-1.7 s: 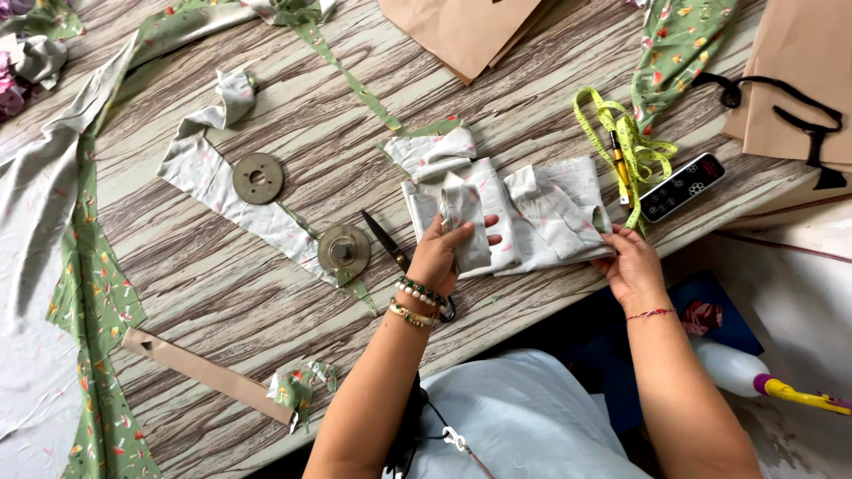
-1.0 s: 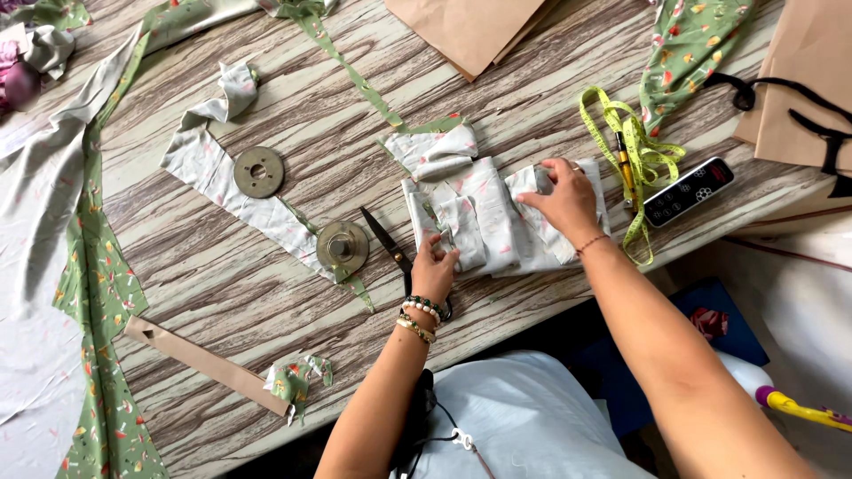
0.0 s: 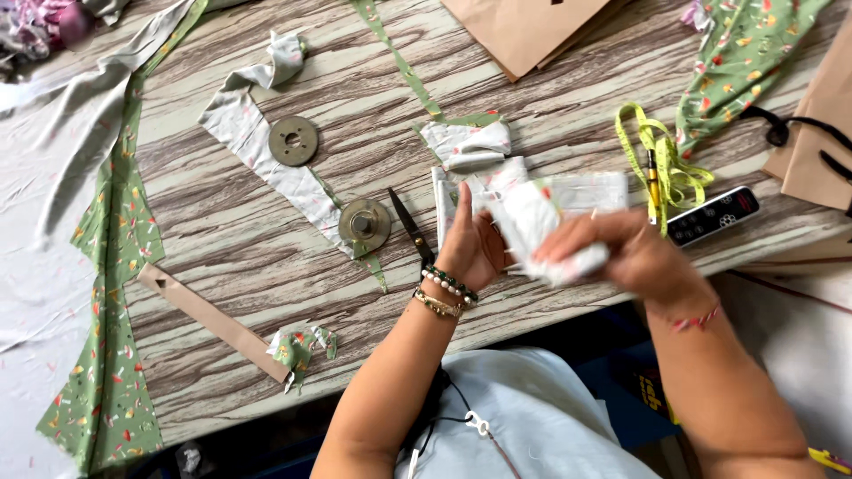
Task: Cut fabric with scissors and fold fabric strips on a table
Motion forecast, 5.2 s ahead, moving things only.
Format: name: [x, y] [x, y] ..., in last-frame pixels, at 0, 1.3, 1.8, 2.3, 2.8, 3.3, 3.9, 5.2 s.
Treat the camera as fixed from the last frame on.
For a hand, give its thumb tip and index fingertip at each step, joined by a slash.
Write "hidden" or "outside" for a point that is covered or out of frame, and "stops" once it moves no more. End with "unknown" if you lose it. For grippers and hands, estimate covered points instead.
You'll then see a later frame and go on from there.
large folded pale fabric piece: [572, 200] [572, 200] [545, 231] [538, 232] [480, 224] [475, 229] stops
small folded pale fabric piece with green edge: [485, 226] [461, 210] [466, 228] [466, 228] hidden hidden hidden hidden
small folded pale fabric panel: [535, 226] [506, 226] [495, 218] [495, 218] hidden hidden hidden hidden
long tapered pale fabric scrap: [253, 144] [253, 144] [253, 144] [253, 144] [253, 144] [253, 144] [269, 164] [260, 171]
left hand: [466, 183]/[524, 204] [500, 220]/[488, 209] [456, 216]/[446, 193] [469, 250]/[462, 232] [449, 235]/[448, 226] [390, 265]/[377, 249] [368, 268]/[353, 249] [372, 285]/[361, 275]
right hand: [563, 260]/[557, 252] [532, 260]/[539, 249] [587, 256]/[610, 227] [597, 224]/[623, 197] [501, 236]/[513, 206] [471, 261]/[476, 239] [358, 246]/[359, 223] [422, 291]/[432, 269]

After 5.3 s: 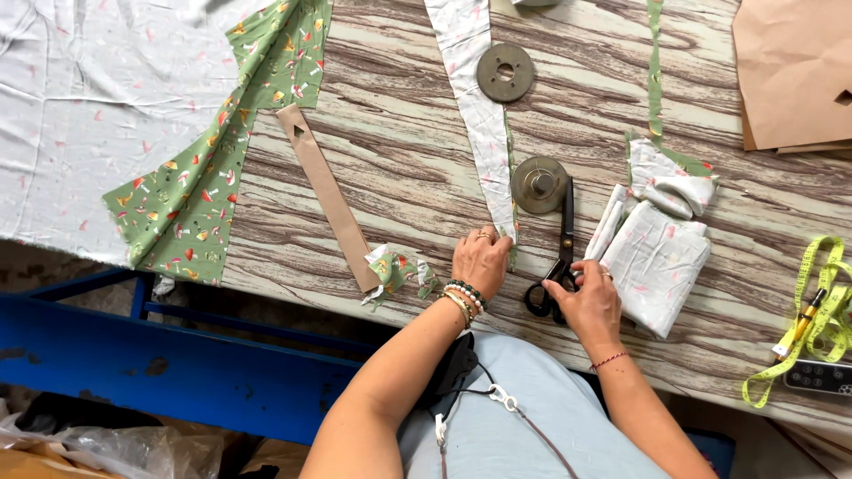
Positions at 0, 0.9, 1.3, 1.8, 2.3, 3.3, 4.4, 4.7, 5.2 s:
black tailor scissors: [566, 249] [575, 274] [557, 300] [541, 283] [532, 275] [531, 245] [521, 209] [520, 206] [517, 186]
long tapered pale fabric scrap: [473, 80] [473, 85] [476, 82] [473, 83] [471, 79] [471, 72] [469, 64] [467, 62] [466, 57]
left hand: [505, 252]/[507, 246] [512, 270]/[513, 256] [506, 269]/[517, 259] [509, 268]/[519, 264] [508, 267]/[517, 264] [509, 265]/[512, 265] [512, 263]/[513, 263] stops
right hand: [547, 287]/[574, 272] [568, 297]/[579, 299] [549, 332]/[558, 338] [531, 312]/[541, 318] [523, 305]/[535, 316] [517, 267]/[530, 282] [507, 233]/[522, 249] [505, 228]/[521, 244] [500, 208]/[520, 223]

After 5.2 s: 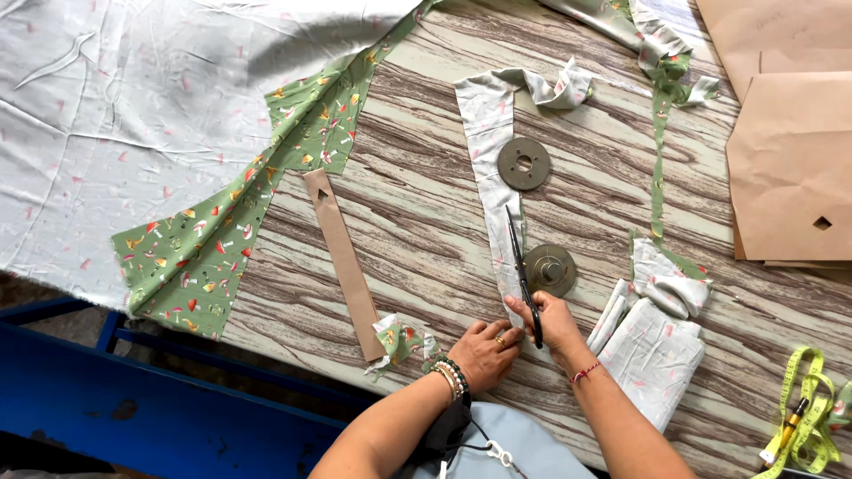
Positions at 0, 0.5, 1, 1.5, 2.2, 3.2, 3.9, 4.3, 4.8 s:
black tailor scissors: [523, 278] [522, 257] [520, 248] [512, 244] [511, 244] [511, 231] [511, 213] [511, 212] [508, 198]
long tapered pale fabric scrap: [489, 160] [489, 158] [488, 156] [481, 151] [488, 138] [485, 151] [485, 145] stops
left hand: [512, 354]/[517, 348] [513, 358]/[517, 348] [512, 355]/[516, 347] [493, 247]/[493, 247] [484, 181]/[491, 170] [493, 232]/[484, 209] stops
right hand: [506, 296]/[522, 311] [505, 276]/[531, 292] [500, 262]/[530, 276] [497, 260]/[513, 278] [499, 267]/[512, 284] [496, 247]/[511, 267] [496, 228]/[510, 250] [497, 230]/[515, 248] [493, 211]/[512, 230]

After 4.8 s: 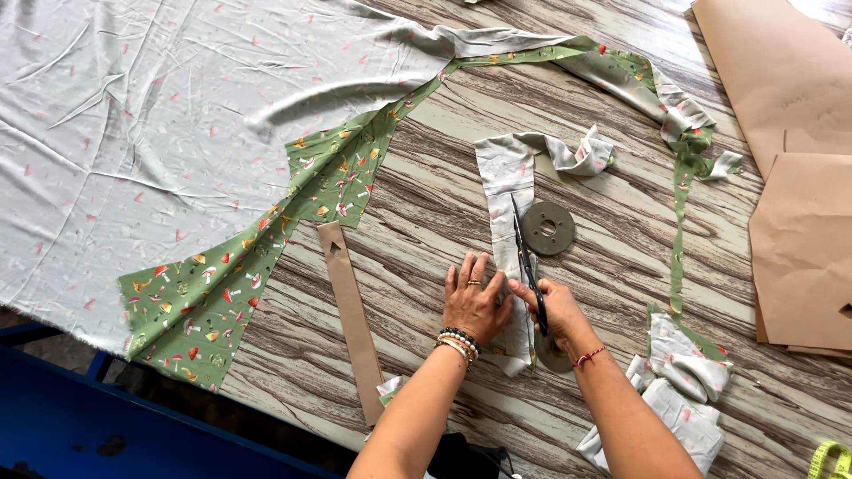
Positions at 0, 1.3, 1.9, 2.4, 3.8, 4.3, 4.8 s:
black tailor scissors: [527, 266] [523, 236] [521, 225] [517, 213] [512, 192] [593, 425] [575, 461]
long tapered pale fabric scrap: [509, 210] [507, 207] [507, 209] [505, 206] [509, 207] [509, 225] [509, 235]
left hand: [510, 298]/[502, 273] [511, 298]/[502, 273] [511, 300]/[502, 273] [511, 299]/[501, 273] [507, 297]/[498, 272] [518, 328]/[510, 300] [513, 406]/[509, 396]
right hand: [511, 280]/[529, 299] [505, 252]/[524, 271] [502, 238]/[521, 258] [498, 223]/[518, 245] [498, 209]/[511, 229] [568, 448]/[580, 469] outside

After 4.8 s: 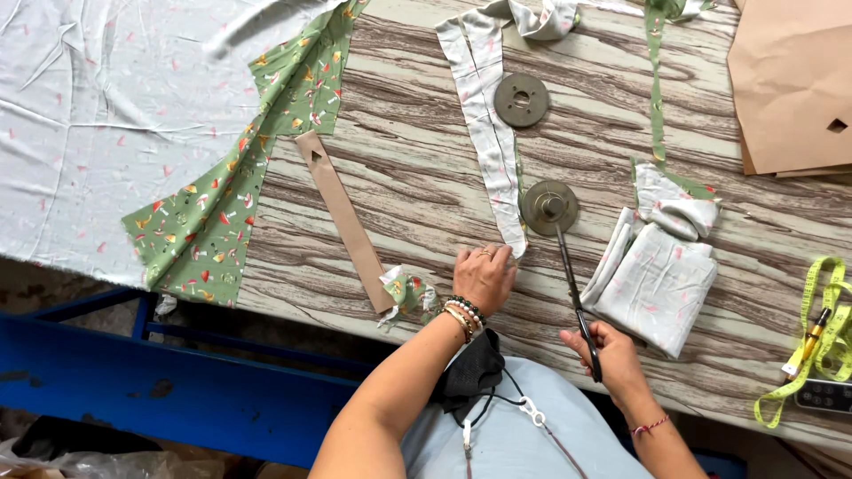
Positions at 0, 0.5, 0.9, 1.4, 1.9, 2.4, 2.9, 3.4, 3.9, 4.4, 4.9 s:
black tailor scissors: [576, 303] [603, 298] [585, 274] [549, 259] [538, 272] [534, 306] [560, 317] stops
large folded pale fabric piece: [656, 286] [656, 286] [656, 286] [656, 286] [656, 286] [656, 286] [663, 279] [662, 275] [685, 308] [702, 311] [702, 311]
long tapered pale fabric scrap: [482, 100] [485, 105] [502, 86] stops
narrow pale fabric strip: hidden hidden [486, 163] [483, 159] [480, 162] [481, 155] [481, 156] [479, 151] [495, 156] [530, 229] [515, 257]
tiny pale fabric offcut: hidden hidden hidden hidden [494, 293] [478, 307] [469, 292] stops
left hand: [512, 268]/[507, 258] [520, 268]/[516, 271] [493, 290]/[495, 297] [488, 301]/[489, 298] [487, 311]/[489, 307] [460, 302]/[463, 296] [475, 245]/[462, 244] [472, 245]/[464, 246] [493, 242]/[485, 236] [557, 325]/[555, 310] [547, 319]/[549, 304]
right hand: [565, 333]/[583, 344] [611, 325]/[625, 329] [598, 298]/[609, 291] [574, 281]/[581, 264] [560, 304]/[570, 281] [564, 351]/[567, 323] [611, 288]/[635, 290] [644, 294]/[650, 293] [768, 365]/[776, 372] [629, 319]/[641, 304] [523, 322]/[512, 309]

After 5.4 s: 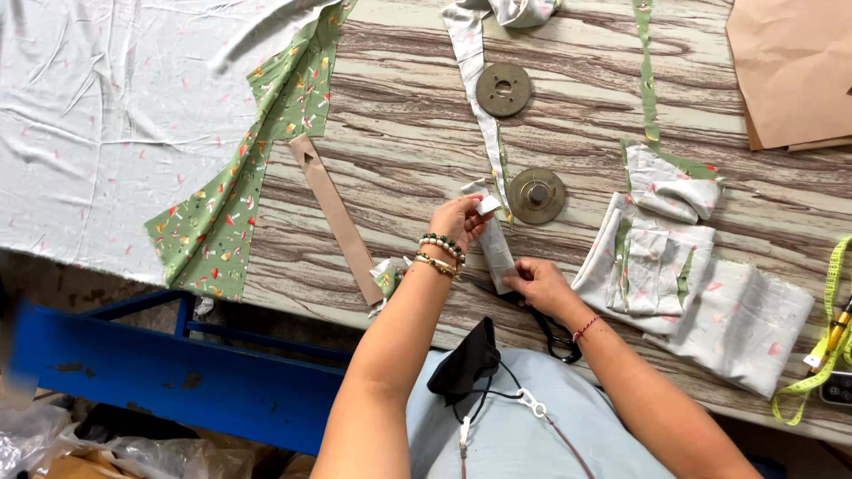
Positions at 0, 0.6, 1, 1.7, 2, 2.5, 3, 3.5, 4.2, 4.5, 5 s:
large folded pale fabric piece: [712, 303] [712, 303] [712, 303] [712, 303] [712, 303] [699, 298] [700, 300] [696, 296] [698, 305] [698, 306] [665, 294]
small folded pale fabric panel: [654, 269] [654, 269] [654, 269] [654, 269] [654, 269] [654, 269] [654, 269] [662, 265] [680, 301] [680, 301] hidden
narrow pale fabric strip: [495, 246] [498, 237] [500, 237] [638, 289] [640, 278] [631, 250] [631, 250] [630, 251] [648, 281] [648, 281] hidden
left hand: [480, 201]/[482, 196] [476, 199]/[472, 184] [478, 199]/[472, 196] [659, 241]/[673, 218] [636, 284]/[638, 280] [584, 266]/[577, 247] [612, 285]/[589, 280] [624, 287]/[596, 275] [631, 297]/[615, 286] [647, 300]/[623, 288] [636, 265]/[619, 281]
right hand: [501, 281]/[505, 279] [512, 275]/[528, 263] [526, 278]/[534, 274] [626, 336]/[643, 332] [653, 313]/[670, 300] [735, 302]/[789, 295] [745, 323]/[803, 309] [661, 286]/[703, 275] [700, 336]/[729, 325] [736, 350]/[789, 341] [702, 312]/[731, 300]

